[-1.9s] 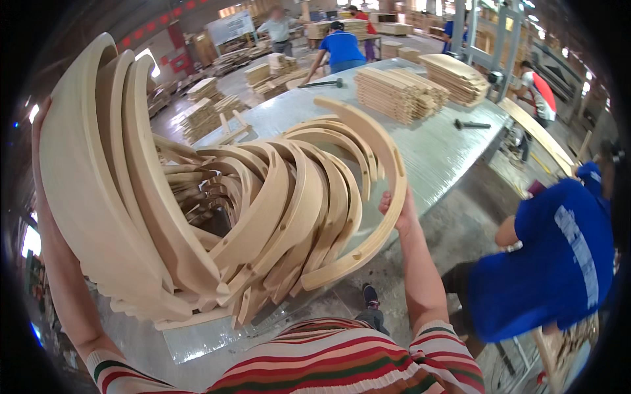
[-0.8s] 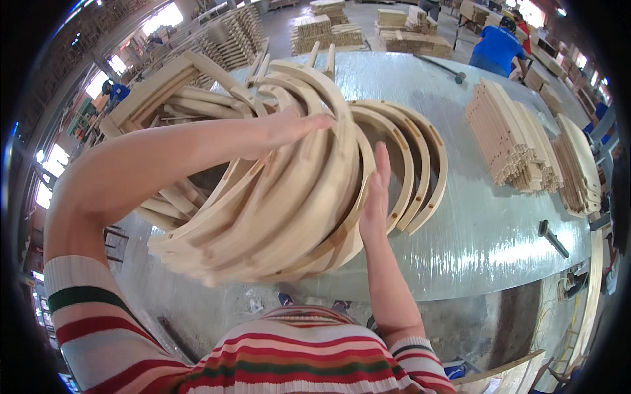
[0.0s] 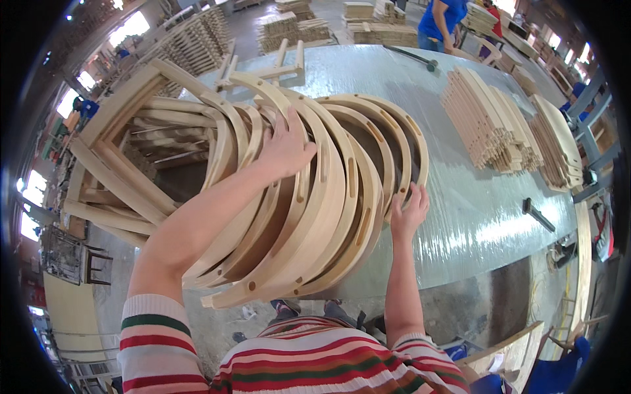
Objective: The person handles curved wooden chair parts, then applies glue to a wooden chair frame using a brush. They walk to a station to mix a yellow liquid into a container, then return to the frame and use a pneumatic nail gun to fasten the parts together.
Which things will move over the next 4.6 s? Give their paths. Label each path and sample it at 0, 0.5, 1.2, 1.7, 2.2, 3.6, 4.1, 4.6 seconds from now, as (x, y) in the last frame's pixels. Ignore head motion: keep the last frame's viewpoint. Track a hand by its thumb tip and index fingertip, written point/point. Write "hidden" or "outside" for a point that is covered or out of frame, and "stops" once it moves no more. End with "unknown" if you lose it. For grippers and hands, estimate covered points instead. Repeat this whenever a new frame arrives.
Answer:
bundle of curved wooden backrests: (301, 202) (299, 187) (283, 206) hidden hidden hidden hidden hidden
left hand: (308, 144)/(284, 108) (307, 153)/(289, 117) (304, 155)/(283, 123) (195, 367)/(185, 358) (162, 383)/(156, 377) (134, 374)/(146, 375) (134, 361)/(137, 360) (141, 358)/(141, 359)
right hand: (393, 195)/(409, 181) (358, 122)/(352, 111) (399, 80)/(411, 58) (109, 268)/(86, 227) (60, 296)/(49, 281) (136, 363)/(128, 361) (130, 356)/(133, 357) (137, 351)/(140, 356)

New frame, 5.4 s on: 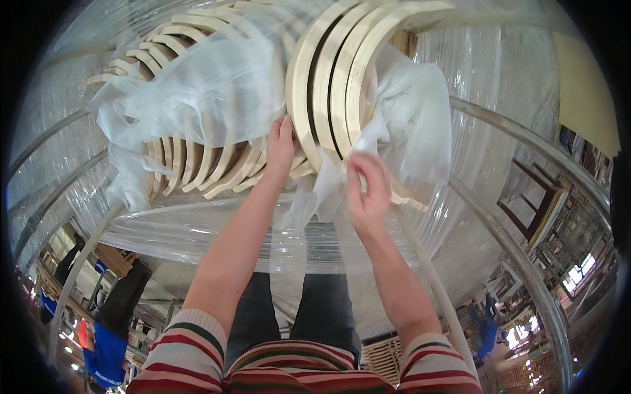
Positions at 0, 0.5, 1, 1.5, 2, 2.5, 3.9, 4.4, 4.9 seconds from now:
pair of curved wooden backrests: (308, 84) (305, 72) (78, 199) (168, 150) (186, 153) (90, 259) outside outside outside
pair of curved wooden backrests: (347, 84) (347, 84) (347, 84) (347, 84) (347, 84) (357, 72) outside (124, 390) outside
left hand: (284, 118)/(284, 114) (304, 120)/(281, 108) (113, 235)/(124, 203) (140, 209)/(173, 196) (179, 200)/(205, 175) (141, 328)/(137, 286) outside outside outside
right hand: (351, 174)/(350, 159) (317, 133)/(331, 109) (313, 120)/(334, 83) (250, 172)/(268, 128) (253, 159)/(261, 134) (339, 116)/(377, 95) outside/(154, 391) (119, 387)/(119, 379) outside

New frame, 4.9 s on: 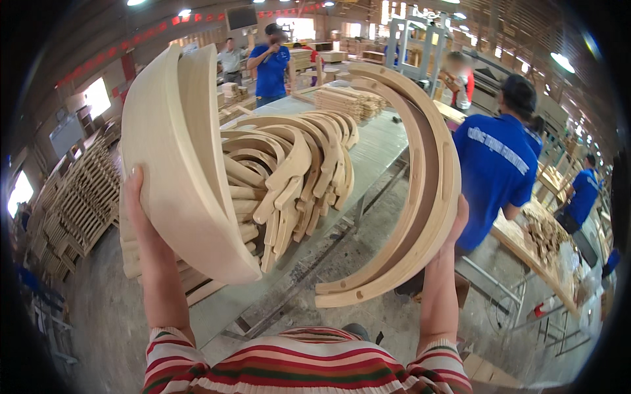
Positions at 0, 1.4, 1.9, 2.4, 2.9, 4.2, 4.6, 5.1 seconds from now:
H-shaped wooden chair frame: hidden hidden hidden hidden hidden (110, 192) (122, 188) (131, 172)
left hand: (137, 169)/(159, 155) (234, 356)/(227, 342) outside outside (78, 339)/(80, 340) (82, 217)/(84, 217) (85, 222)/(85, 225) (109, 168)/(111, 169)
right hand: (459, 196)/(439, 181) (333, 153)/(293, 140) (105, 339)/(98, 341) (68, 337)/(67, 340) (71, 296)/(73, 289) (103, 207)/(108, 205) (118, 202)/(123, 203) (131, 178)/(132, 181)

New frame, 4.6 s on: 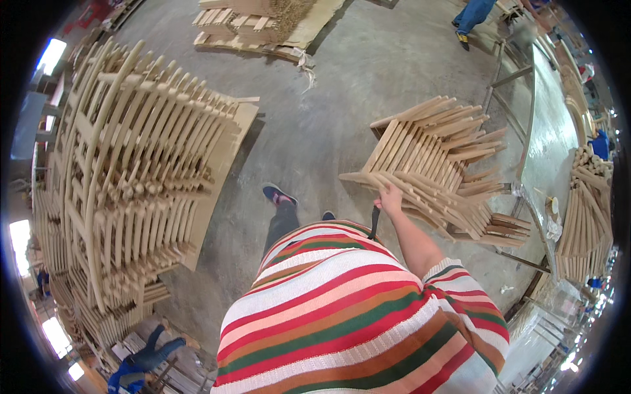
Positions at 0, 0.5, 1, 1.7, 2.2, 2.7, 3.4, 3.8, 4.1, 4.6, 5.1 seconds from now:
H-shaped wooden chair frame: (380, 150) (370, 96) (391, 85) outside (523, 58) (545, 127) stops
U-shaped wooden chair frame: hidden hidden hidden hidden (609, 166) (609, 166) (612, 185) (608, 201) hidden hidden (560, 131)
left hand: (266, 286)/(266, 288) (194, 93)/(194, 96) (263, 54)/(261, 60) (402, 4)/(412, 0) (500, 38)/(498, 36) (524, 75)/(522, 74) (586, 161)/(588, 163) (587, 183)/(591, 185) (603, 164)/(606, 162) (584, 93)/(584, 94) (538, 86)/(540, 86)
right hand: (377, 187)/(383, 180) (388, 115)/(392, 121) (412, 97)/(410, 102) (508, 3)/(499, 7) (577, 106)/(575, 118) (542, 136)/(543, 147) (610, 201)/(611, 213) (612, 208)/(612, 218) unknown

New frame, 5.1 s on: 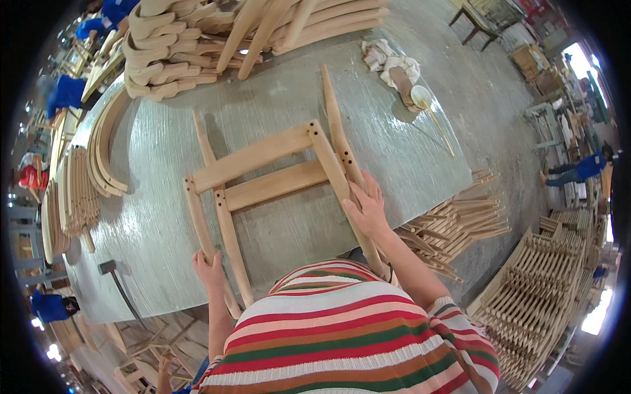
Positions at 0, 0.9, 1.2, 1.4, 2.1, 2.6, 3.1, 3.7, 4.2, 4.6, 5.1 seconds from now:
glue cup with flat wooden base: (418, 98) (418, 98) (409, 98) (420, 101) (426, 111) (305, 282) (234, 380) (297, 356) (233, 380) (199, 329) (203, 294)
thin yellow glue brush: (440, 131) (440, 131) (443, 130) (457, 145) (484, 212) (415, 276) (288, 350) (355, 285) (299, 301) (257, 312) (251, 272)
left hand: (217, 254)/(202, 248) (370, 100)/(370, 106) (392, 90)/(389, 99) (400, 97)/(397, 101) (409, 103)/(408, 106) (278, 242)/(315, 227) (204, 342)/(210, 310) (242, 309)/(239, 268) (200, 335)/(179, 299) (181, 302)/(182, 280) (190, 272)/(195, 259)
right hand: (350, 205)/(354, 183) (438, 136)/(430, 130) (448, 132)/(442, 128) (460, 144)/(455, 142) (489, 215)/(485, 214) (421, 267)/(414, 263) (287, 346)/(278, 343) (356, 283)/(340, 282) (302, 292)/(291, 293) (263, 300)/(260, 300) (260, 259)/(264, 266)

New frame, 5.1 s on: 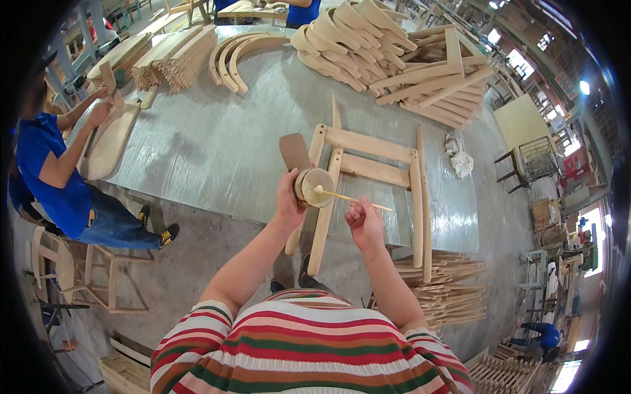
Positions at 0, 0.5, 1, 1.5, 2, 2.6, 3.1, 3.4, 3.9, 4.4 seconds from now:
glue cup with flat wooden base: (313, 185) (304, 194) (299, 221) (298, 223) (297, 223) (286, 226) (260, 188) (279, 170) (304, 176) (343, 156)
thin yellow glue brush: (355, 200) (365, 137) (349, 118) (345, 114) (335, 108) (331, 110) (344, 120) (357, 175) (394, 216) (385, 193)
left hand: (297, 170)/(307, 165) (288, 181)/(298, 181) (283, 209)/(290, 210) (283, 211)/(289, 211) (282, 211)/(291, 211) (271, 216)/(285, 212) (244, 176)/(259, 167) (258, 149)/(263, 135) (280, 155)/(294, 123) (330, 141)/(328, 108)
right hand: (367, 195)/(365, 203) (367, 132)/(364, 136) (345, 116)/(348, 116) (340, 112)/(344, 114) (329, 110)/(333, 113) (326, 113)/(329, 116) (343, 119)/(343, 123) (350, 173)/(349, 172) (386, 213)/(381, 209) (394, 191)/(386, 192)

